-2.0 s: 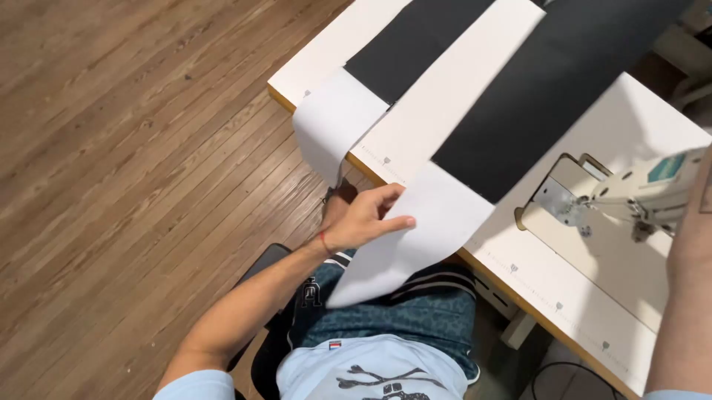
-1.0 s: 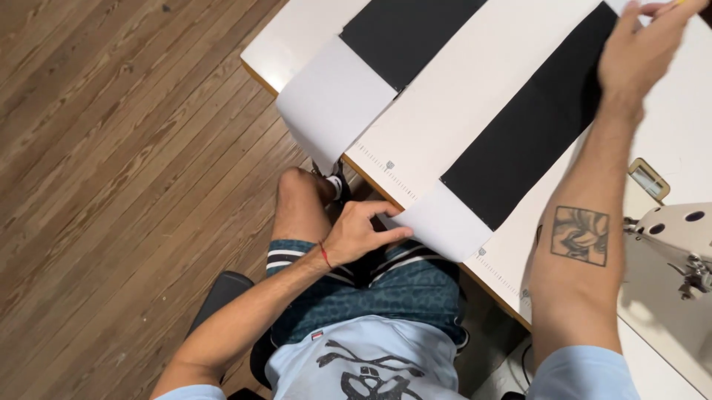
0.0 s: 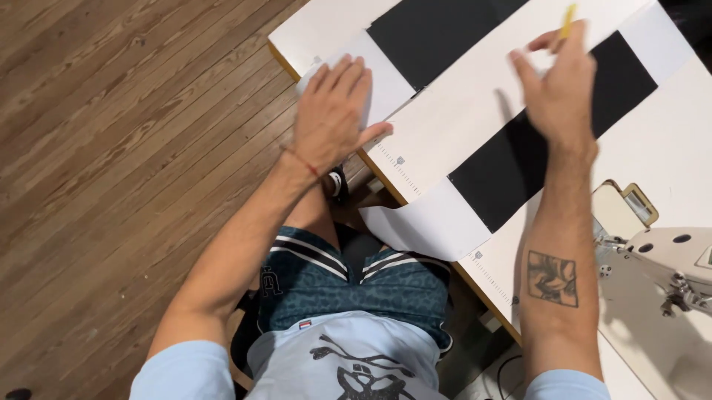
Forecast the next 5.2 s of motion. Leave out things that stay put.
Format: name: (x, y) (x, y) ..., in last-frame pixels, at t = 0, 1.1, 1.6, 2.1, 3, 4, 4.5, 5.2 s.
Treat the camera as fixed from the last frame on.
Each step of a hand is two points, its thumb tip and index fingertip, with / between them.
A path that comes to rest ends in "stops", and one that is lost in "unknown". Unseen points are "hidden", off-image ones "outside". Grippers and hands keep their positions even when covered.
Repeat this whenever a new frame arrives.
black and white fabric strip: (447, 22) (414, 137) (411, 355) outside outside outside outside outside
yellow-handled seam ripper: (567, 22) (464, 84) (475, 280) (414, 391) outside outside outside outside
left hand: (394, 128)/(366, 71) (298, 159)/(298, 147) (350, 348)/(369, 294) outside outside outside outside outside
right hand: (514, 52)/(541, 45) (404, 124)/(433, 122) (416, 329)/(459, 307) outside outside outside outside outside

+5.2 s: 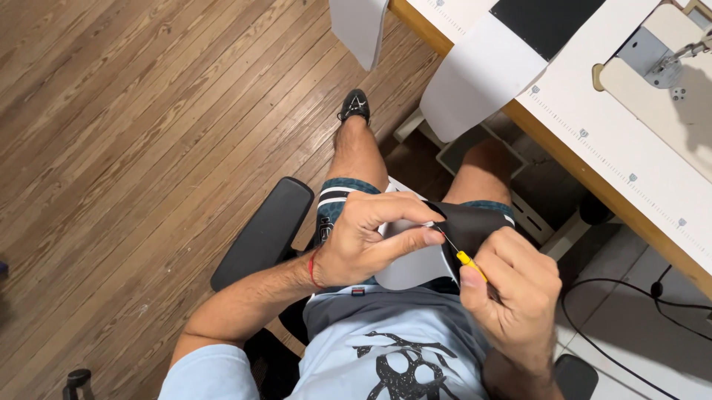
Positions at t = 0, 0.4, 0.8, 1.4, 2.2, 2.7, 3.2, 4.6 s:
black and white fabric strip: (473, 222) (466, 214) (460, 270) (452, 268) (443, 222) (454, 219) (451, 198) (452, 264)
yellow-handled seam ripper: (466, 260) (464, 243) (517, 202) (531, 211) (458, 254) (453, 247) (441, 229) (504, 181)
left hand: (441, 239)/(445, 229) (447, 242)/(450, 231) (445, 241)/(453, 220) (439, 234)/(441, 232) (420, 209)/(417, 208) (423, 220)/(420, 211) (421, 207)/(421, 205) (438, 233)/(433, 228)
right hand: (468, 265)/(479, 285) (465, 259)/(470, 276) (462, 249)/(494, 233) (463, 235)/(503, 236) (462, 260)/(472, 270) (456, 255)/(467, 268) (445, 243)/(452, 252) (452, 224)/(481, 216)

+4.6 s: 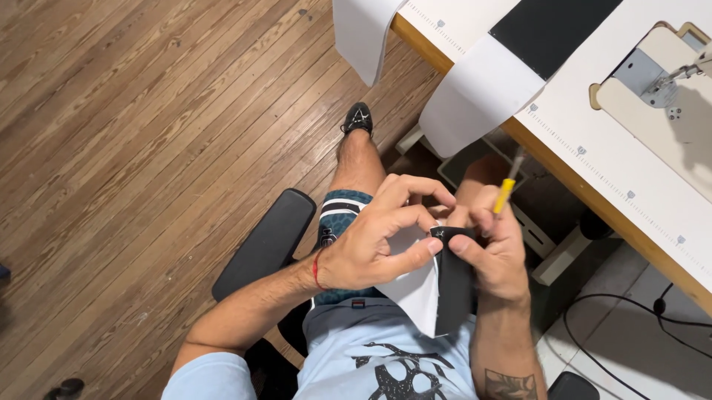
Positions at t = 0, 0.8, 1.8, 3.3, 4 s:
black and white fabric strip: (453, 278) (432, 270) (452, 218) (450, 258) (445, 209)
yellow-handled seam ripper: (504, 196) (480, 187) (440, 247) (497, 182) (440, 242)
left hand: (439, 247)/(434, 242) (425, 245)/(419, 257) (416, 225)/(416, 229) (436, 242)/(425, 249) (414, 214)/(409, 217)
right hand: (453, 238)/(482, 230) (441, 218)/(468, 214) (442, 259)/(450, 268) (441, 236)/(477, 217) (448, 253)/(458, 266)

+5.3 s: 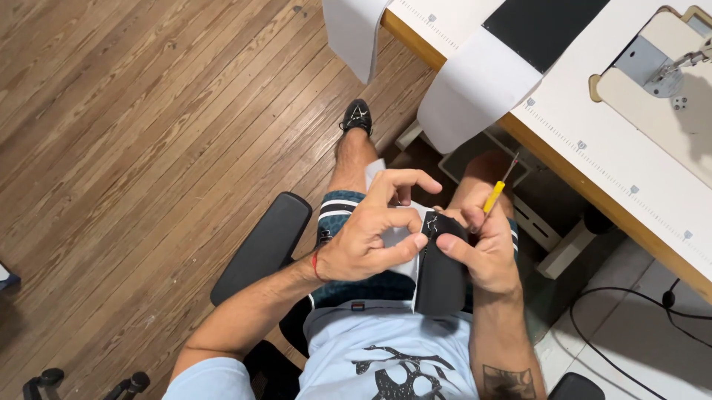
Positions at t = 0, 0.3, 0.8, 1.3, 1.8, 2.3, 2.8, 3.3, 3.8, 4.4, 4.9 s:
black and white fabric strip: (441, 267) (440, 262) (431, 264) (442, 219) (439, 213) (436, 254) (435, 259) (440, 227) (443, 224) (432, 205) (433, 252)
yellow-handled seam ripper: (494, 197) (489, 189) (467, 183) (445, 249) (437, 231) (469, 185) (463, 173) (444, 255) (441, 247) (429, 233) (477, 195)
left hand: (428, 234)/(412, 244) (425, 233)/(413, 243) (427, 247)/(422, 248) (413, 217)/(407, 213) (427, 233)/(421, 230) (430, 237)/(416, 242) (426, 236)/(418, 245) (408, 223)/(403, 222) (411, 223)/(405, 220) (407, 214)/(404, 211) (429, 237)/(424, 239)
right hand: (439, 235)/(476, 225) (438, 225)/(474, 215) (437, 227)/(451, 201) (444, 254)/(463, 270) (446, 244)/(448, 253) (427, 247)/(458, 213) (426, 231)/(453, 202) (445, 262)/(459, 274) (441, 255)/(453, 267) (438, 245)/(440, 257) (466, 227)/(454, 225)

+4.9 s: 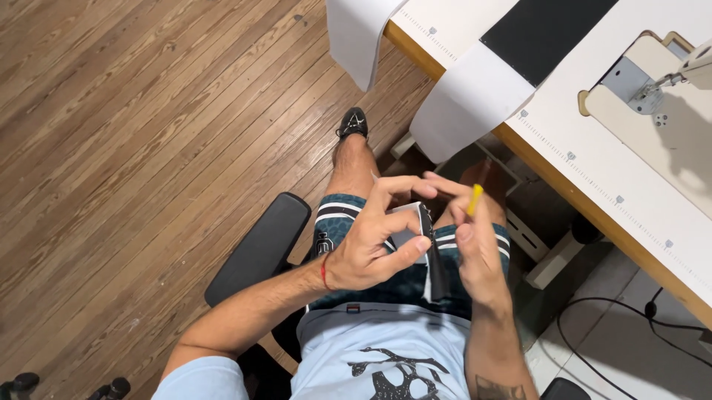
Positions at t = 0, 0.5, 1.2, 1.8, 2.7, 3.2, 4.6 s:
black and white fabric strip: (432, 253) (437, 266) (438, 255) (422, 226) (432, 214) (422, 203) (424, 201)
yellow-handled seam ripper: (474, 200) (496, 194) (512, 190) (452, 235) (431, 243) (428, 233) (429, 233)
left hand: (428, 239)/(422, 241) (420, 237)/(409, 246) (422, 244)/(409, 252) (405, 219)/(397, 219) (414, 226)/(403, 220) (416, 219)/(401, 220) (410, 212)/(402, 208)
right hand: (464, 230)/(451, 229) (436, 240)/(477, 225) (441, 238)/(486, 216) (459, 243)/(453, 247) (437, 253)/(444, 268) (440, 239)/(433, 266) (440, 239)/(436, 265)

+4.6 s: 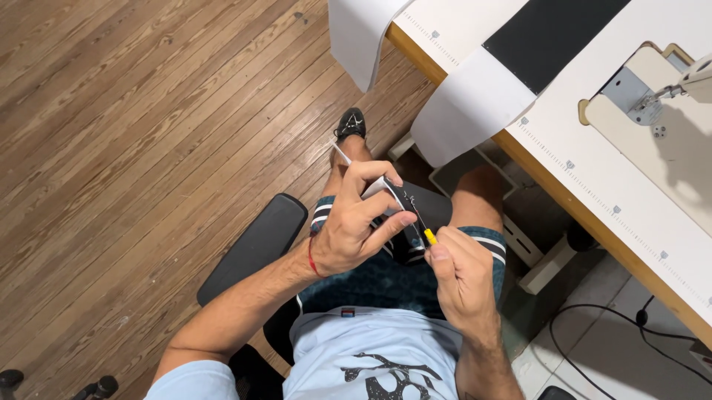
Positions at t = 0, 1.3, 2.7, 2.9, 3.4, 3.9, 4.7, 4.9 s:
black and white fabric strip: (425, 204) (426, 252) (411, 220) (423, 219) (425, 210) (423, 211) (412, 242) (426, 245)
yellow-handled seam ripper: (429, 237) (481, 183) (435, 247) (427, 248) (426, 242) (425, 241) (447, 169) (466, 172)
left hand: (411, 215)/(403, 210) (414, 234)/(398, 243) (395, 216)/(387, 214) (400, 218)/(390, 214) (406, 221)/(397, 216) (406, 221)/(396, 216) (419, 245)/(407, 247) (414, 235)/(397, 234)
right hand: (441, 244)/(435, 269) (425, 231)/(464, 213) (441, 250)/(448, 260) (427, 253)/(442, 268) (428, 250)/(440, 270) (430, 249)/(438, 272) (449, 244)/(423, 183) (411, 240)/(446, 203)

